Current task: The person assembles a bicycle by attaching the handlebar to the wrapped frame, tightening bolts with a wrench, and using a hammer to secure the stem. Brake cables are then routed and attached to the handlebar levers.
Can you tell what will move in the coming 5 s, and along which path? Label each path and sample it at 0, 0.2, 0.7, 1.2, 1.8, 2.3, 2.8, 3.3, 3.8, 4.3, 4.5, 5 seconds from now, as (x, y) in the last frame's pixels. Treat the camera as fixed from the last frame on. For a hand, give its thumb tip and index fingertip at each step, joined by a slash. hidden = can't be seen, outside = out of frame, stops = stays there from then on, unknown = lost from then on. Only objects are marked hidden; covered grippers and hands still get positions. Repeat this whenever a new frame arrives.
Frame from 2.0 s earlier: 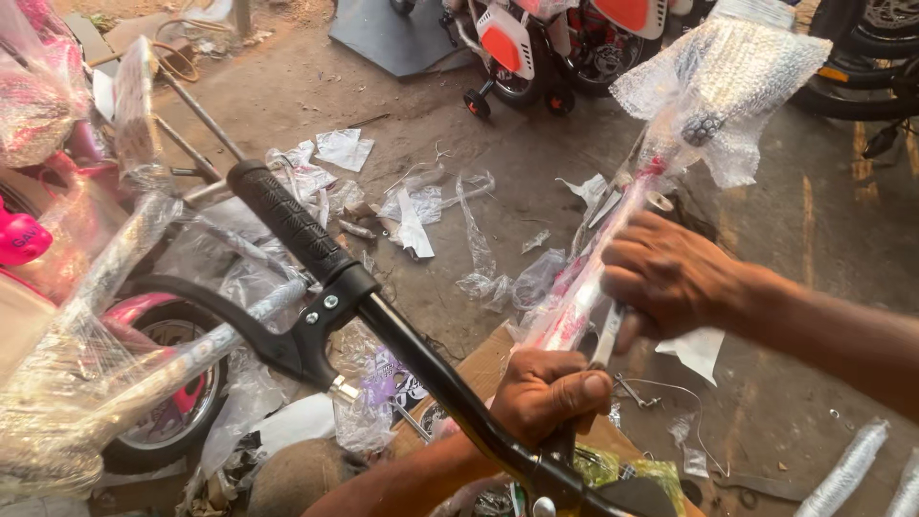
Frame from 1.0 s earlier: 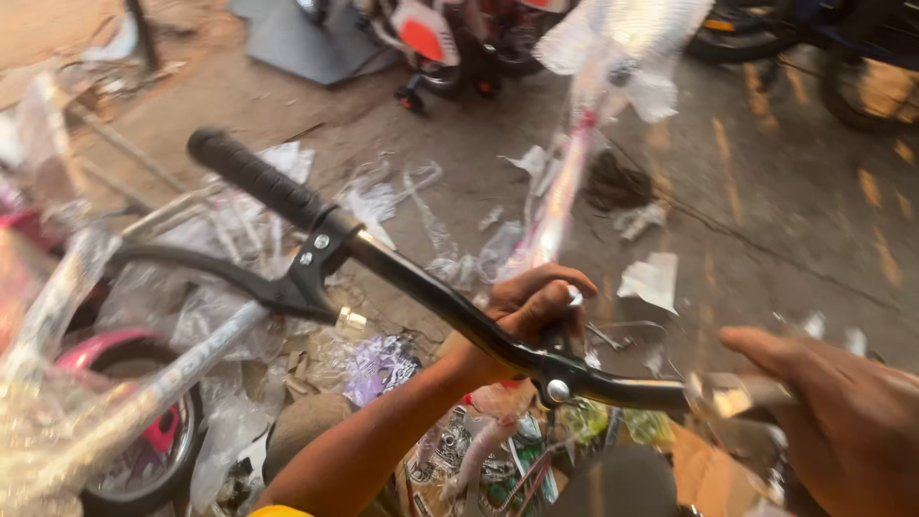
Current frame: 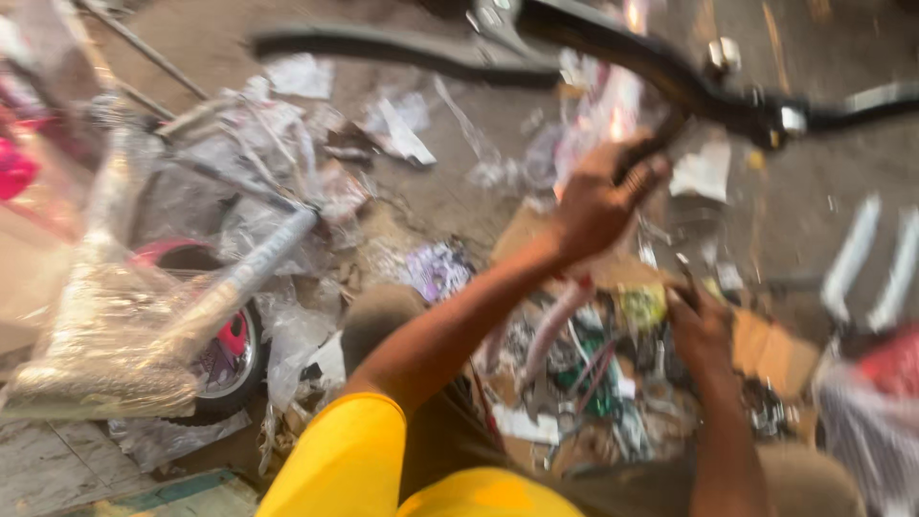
steel wrench: (685, 276) (690, 295) hidden hidden (667, 372) stops
black handlebar with brake levers: (761, 115) (760, 117) (756, 121) (753, 125) (743, 110) (748, 103) (715, 120) (803, 154) (808, 150) (810, 141) (825, 127) (825, 127)
pink plastic-wrapped bicycle frame with fork: (592, 158) (612, 230) (644, 280) (603, 248) (589, 239) (595, 240) (600, 246) (622, 251) (630, 238) (630, 240) (641, 243) (641, 243)
left hand: (660, 166)/(649, 140) (646, 178)/(635, 158) (720, 223)/(717, 201) (648, 204)/(649, 157) (654, 180)/(642, 160) (662, 179)/(644, 166) (648, 189)/(643, 139) (686, 203)/(681, 164) (697, 195)/(687, 156) (698, 191)/(684, 142) (662, 167)/(643, 133) (732, 331)/(729, 288)
right hand: (679, 295)/(673, 283) (669, 295)/(672, 294) (719, 256)/(710, 234) (596, 281)/(584, 268) (544, 277)/(548, 268) (547, 271)/(555, 267) (622, 270)/(624, 265) (554, 306)/(565, 305) (565, 252)/(583, 243) (559, 305)/(577, 290) (579, 297)/(592, 301) (760, 339)/(749, 316)

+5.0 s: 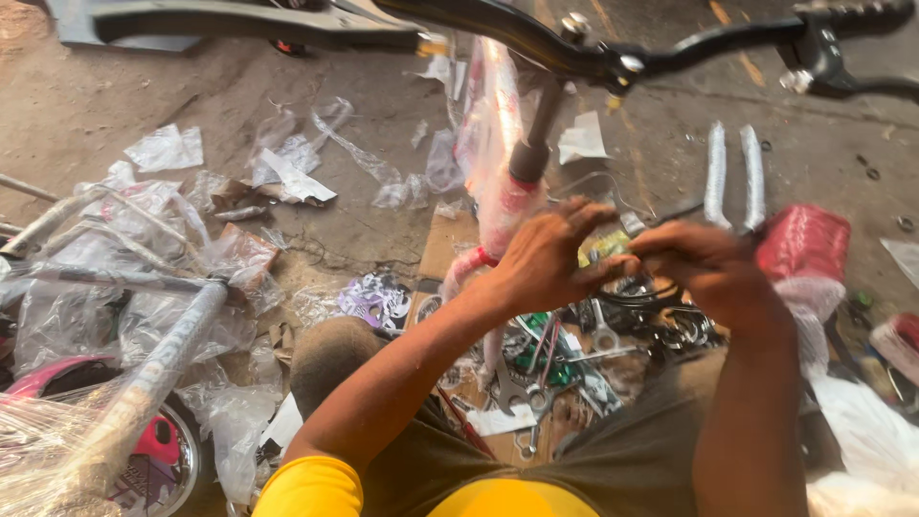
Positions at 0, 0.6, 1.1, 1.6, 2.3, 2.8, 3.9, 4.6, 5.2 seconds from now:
black brake cable: (639, 273) (627, 232) (629, 229) (631, 262) (678, 224) (765, 236) (496, 278) (325, 323) (354, 239)
left hand: (624, 259)/(610, 224) (599, 204)/(618, 222) (601, 217)/(599, 193) (605, 255)/(606, 242) (587, 205)/(588, 188) (600, 261)/(611, 249) (418, 258)/(419, 215) (463, 280)/(482, 254) (488, 316)/(485, 305)
right hand: (653, 261)/(639, 245) (655, 239)/(667, 203) (649, 270)/(660, 243) (657, 277)/(650, 250) (715, 258)/(719, 238) (823, 276)/(837, 262) (599, 309)/(590, 288) (538, 315)/(537, 301) (463, 416)/(465, 407)

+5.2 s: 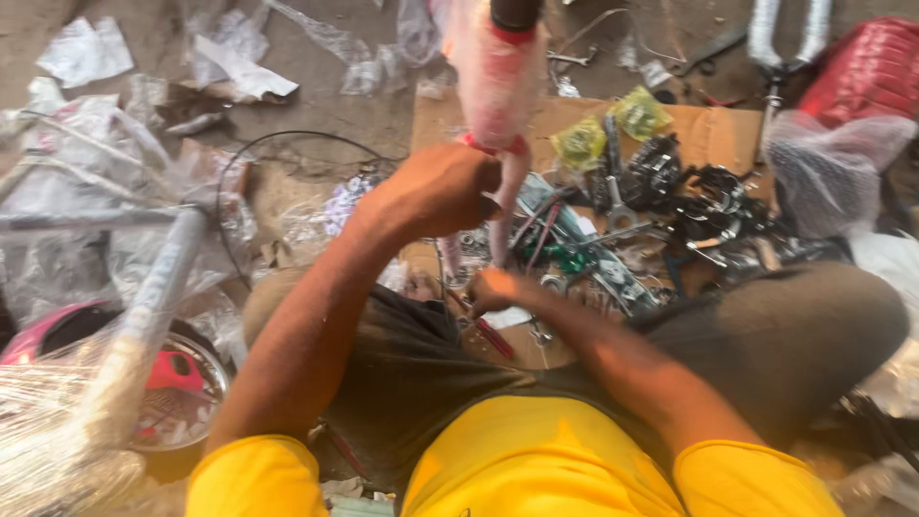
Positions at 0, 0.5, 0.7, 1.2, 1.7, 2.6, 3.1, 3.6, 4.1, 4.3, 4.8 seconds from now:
pink plastic-wrapped bicycle frame with fork: (500, 86) (492, 73) (488, 71) (520, 69) stops
black brake cable: (309, 136) (257, 106) (230, 113) (248, 181) outside (794, 184) (750, 224) (742, 221) (743, 219) (749, 224) (670, 302)
left hand: (486, 211)/(482, 198) (465, 192)/(471, 169) (466, 209)/(459, 184) (474, 174)/(484, 144) outside outside outside outside outside outside outside
right hand: (475, 310)/(476, 300) (423, 296)/(417, 291) (429, 305)/(424, 299) (443, 299)/(418, 299) outside outside outside outside outside outside outside

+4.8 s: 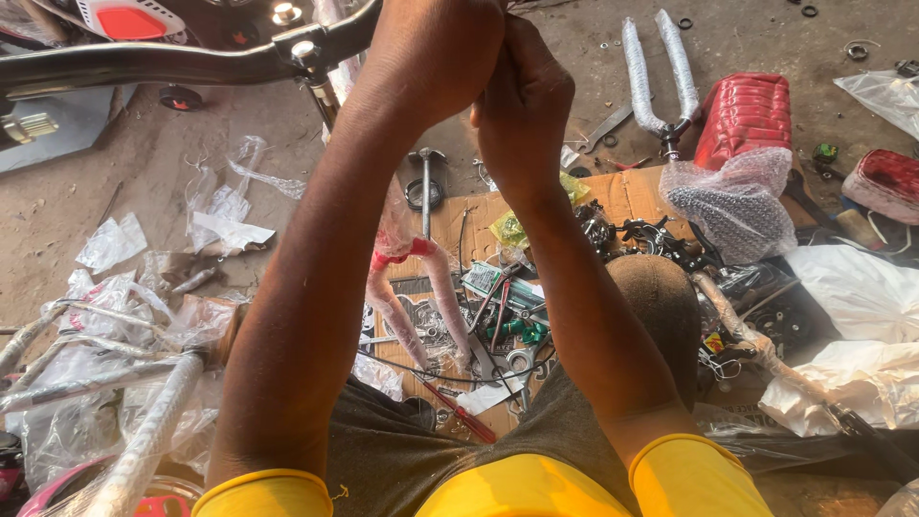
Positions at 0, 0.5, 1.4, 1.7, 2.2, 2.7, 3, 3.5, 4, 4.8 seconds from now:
black handlebar with brake levers: (304, 52) (286, 58) (302, 60) (302, 64) (348, 46) (312, 50) (328, 41) (341, 36) (341, 36) (248, 89)
black brake cable: (531, 362) (457, 382) (470, 368) (484, 368) (512, 356) (509, 210) (502, 368) (538, 236) (455, 273) (408, 300)
left hand: (480, 0)/(488, 19) outside outside (502, 5)/outside outside outside outside (462, 77)/(466, 59) (427, 77)/(428, 57) (338, 64)/(338, 34)
right hand: (494, 43)/(470, 42) (466, 26)/(443, 45) (450, 46)/(442, 62) (436, 70)/(474, 49) (456, 62)/(486, 29) (461, 82)/(471, 46) (469, 83)/(478, 96) (465, 84)/(462, 88) outside outside

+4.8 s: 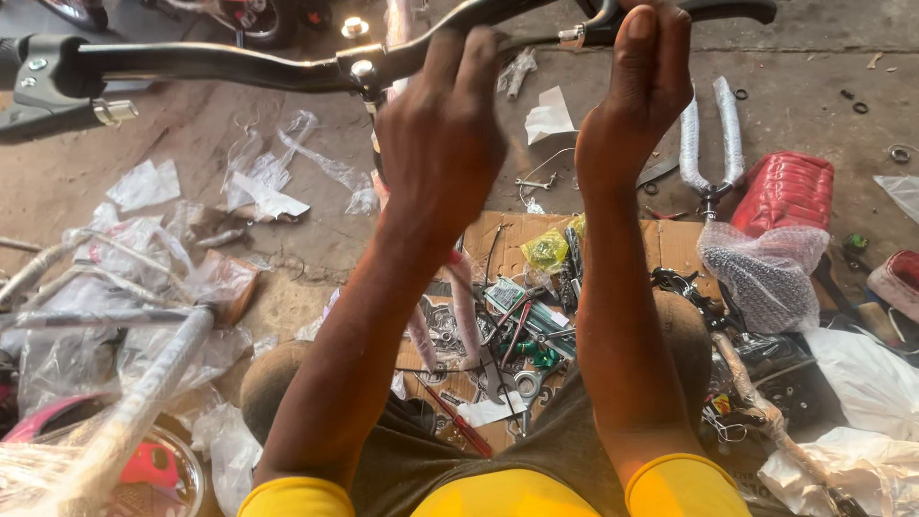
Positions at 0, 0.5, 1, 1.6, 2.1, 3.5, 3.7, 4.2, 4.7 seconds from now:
black handlebar with brake levers: (362, 69) hidden hidden (514, 90) (533, 62) (627, 89) (634, 88) (637, 88) (622, 93)
pink plastic-wrapped bicycle frame with fork: (395, 208) (395, 208) (417, 221) (389, 208) (385, 188) stops
black brake cable: (481, 302) (515, 97) stops
black brake cable: hidden hidden hidden hidden (532, 249) (348, 149) (341, 124) (312, 114) (310, 109)
left hand: (472, 66)/(481, 39) (373, 97)/(355, 95) (407, 131)/(405, 154) (421, 152)/(420, 126) (37, 183)/outside (285, 116)/(250, 45) (286, 112)/(256, 43) (307, 97)/(275, 31) (290, 94)/(249, 34)
right hand: (648, 22)/(616, 32) (641, 46)/(633, 41) unknown

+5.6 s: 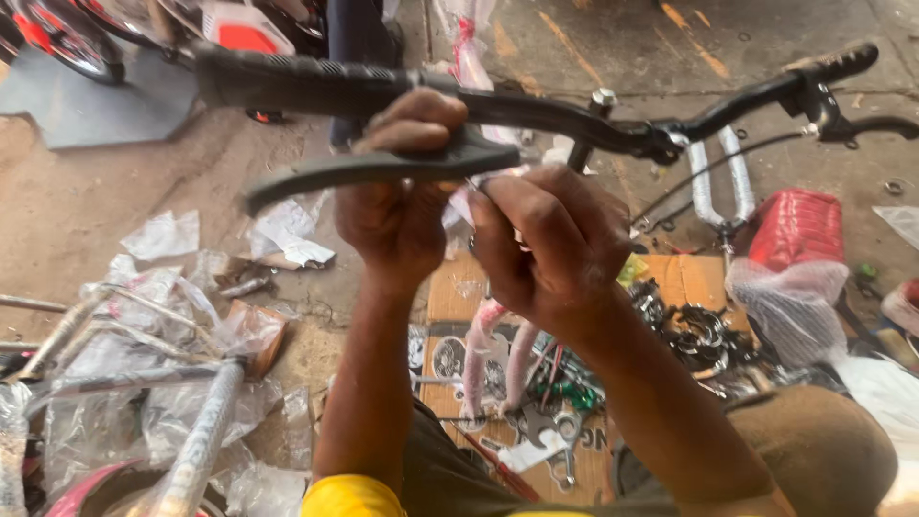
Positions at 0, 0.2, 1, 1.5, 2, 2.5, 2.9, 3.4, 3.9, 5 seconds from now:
black handlebar with brake levers: (663, 139) (667, 134) (643, 136) (600, 131) (604, 136) (612, 133) (611, 134) (611, 134) (614, 134) (601, 114)
black brake cable: (481, 190) (480, 181) (509, 178) (551, 275) (515, 280) (527, 259) (517, 278) (542, 356) (549, 335) (495, 433)
left hand: (464, 177)/(440, 129) (466, 171)/(444, 125) (455, 181)/(422, 126) (424, 188)/(346, 147) (408, 208)/(334, 153) (408, 208)/(333, 156) (403, 204)/(326, 152) (405, 201)/(329, 155) (329, 204)/(323, 151) (369, 181)/(364, 141)
right hand: (481, 187)/(495, 196) (479, 182)/(494, 190) (514, 174)/(529, 187) (468, 187)/(457, 146) (434, 159)/(447, 162) (434, 189)/(450, 184) (441, 169)/(454, 175) (446, 171)/(438, 160) (478, 164)/(502, 176) (451, 148)/(448, 167)

